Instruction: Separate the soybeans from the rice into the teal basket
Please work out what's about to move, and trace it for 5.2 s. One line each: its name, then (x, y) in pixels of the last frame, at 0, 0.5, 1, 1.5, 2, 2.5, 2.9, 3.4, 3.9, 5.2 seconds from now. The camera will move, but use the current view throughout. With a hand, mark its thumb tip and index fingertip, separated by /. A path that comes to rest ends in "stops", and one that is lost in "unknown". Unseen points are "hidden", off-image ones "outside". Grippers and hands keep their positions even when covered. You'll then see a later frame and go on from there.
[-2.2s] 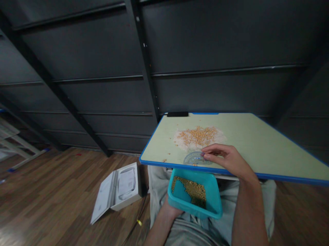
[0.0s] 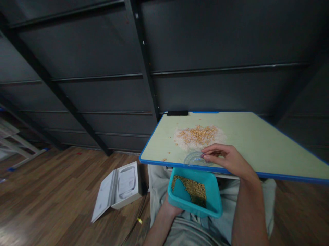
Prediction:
clear plastic protractor: (197, 159) (201, 149) (204, 144) (203, 144) (201, 149) (200, 153) (203, 145) (203, 148) (201, 150) (203, 145)
right hand: (203, 157)/(202, 154) (205, 146)/(205, 145) (210, 142)/(210, 140) (210, 142)/(210, 140) (207, 147)/(205, 144) (205, 150)/(203, 147) (210, 142)/(209, 140) (208, 144)/(207, 142) (207, 148)/(205, 145) (209, 144)/(208, 142)

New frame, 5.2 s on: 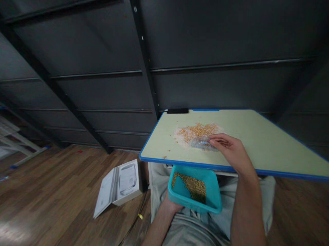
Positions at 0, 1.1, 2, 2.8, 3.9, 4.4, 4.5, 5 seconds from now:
clear plastic protractor: (204, 143) (201, 148) (202, 152) (201, 151) (201, 151) stops
right hand: (209, 141)/(209, 139) (206, 146)/(205, 144) (207, 148)/(206, 146) (206, 146)/(205, 144) (206, 146)/(204, 144) stops

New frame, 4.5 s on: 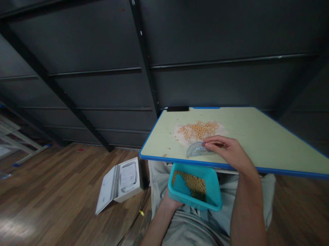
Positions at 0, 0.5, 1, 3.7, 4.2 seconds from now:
clear plastic protractor: (199, 150) (199, 151) (198, 151) (209, 140) (210, 140)
left hand: (183, 179)/(189, 176) (183, 179)/(189, 177) (181, 177)/(189, 178) (182, 174)/(197, 188) (181, 174)/(188, 184)
right hand: (205, 145)/(203, 143) (205, 146)/(203, 144) (204, 146)/(202, 146) (214, 138)/(211, 136) (215, 137)/(212, 135)

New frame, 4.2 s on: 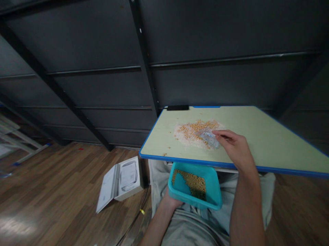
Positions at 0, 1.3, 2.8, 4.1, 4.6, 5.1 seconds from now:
clear plastic protractor: (210, 139) (206, 142) (204, 144) (200, 150) (200, 142) (202, 139)
left hand: (181, 173)/(188, 183) (181, 174)/(190, 180) (181, 174)/(189, 176) stops
right hand: (215, 136)/(212, 134) (211, 138)/(208, 137) (211, 139)/(206, 138) (207, 146)/(203, 147) (208, 141)/(202, 141) (212, 139)/(207, 138)

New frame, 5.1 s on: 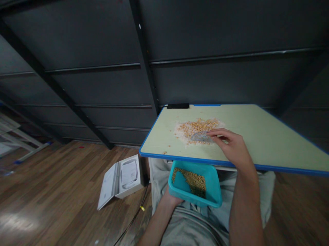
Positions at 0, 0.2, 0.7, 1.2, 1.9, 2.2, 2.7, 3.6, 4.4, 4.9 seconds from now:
clear plastic protractor: (202, 137) (201, 139) (201, 139) (200, 142) (200, 147) (198, 149) (197, 151) (203, 138) (201, 141) (200, 143)
right hand: (213, 137)/(207, 136) (212, 138)/(206, 138) (211, 139)/(208, 139) (209, 141)/(207, 141) (208, 144)/(206, 145) (206, 147)/(204, 147) (205, 148)/(202, 148) (212, 136)/(208, 136) (210, 139)/(206, 138) (208, 140)/(204, 141)

